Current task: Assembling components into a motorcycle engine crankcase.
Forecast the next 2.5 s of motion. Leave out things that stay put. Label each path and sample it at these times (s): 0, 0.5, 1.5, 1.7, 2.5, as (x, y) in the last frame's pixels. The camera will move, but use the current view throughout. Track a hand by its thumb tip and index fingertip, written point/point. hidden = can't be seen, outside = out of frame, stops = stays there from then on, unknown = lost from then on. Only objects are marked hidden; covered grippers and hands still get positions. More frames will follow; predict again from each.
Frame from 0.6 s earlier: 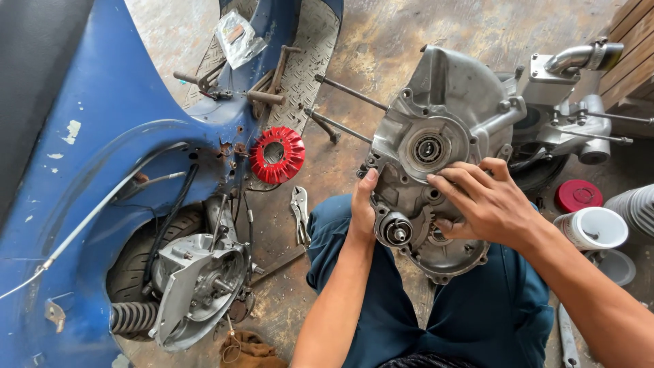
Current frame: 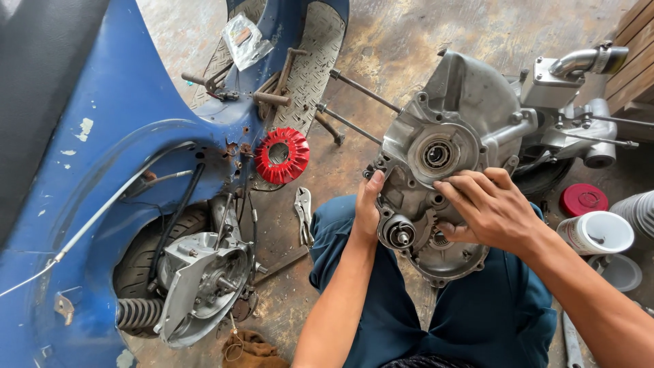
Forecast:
silver engine crankcase half with long studs: (447, 164) (455, 163) (484, 188) (479, 172) (464, 163)
left hand: (377, 174)/(400, 172) (376, 199)/(388, 183) (386, 253)/(404, 202) (381, 226)/(390, 199) (371, 206)/(379, 185)
right hand: (441, 215)/(437, 176) (437, 228)/(441, 192) (458, 248)/(453, 236) (450, 232)/(450, 211) (440, 212)/(441, 191)

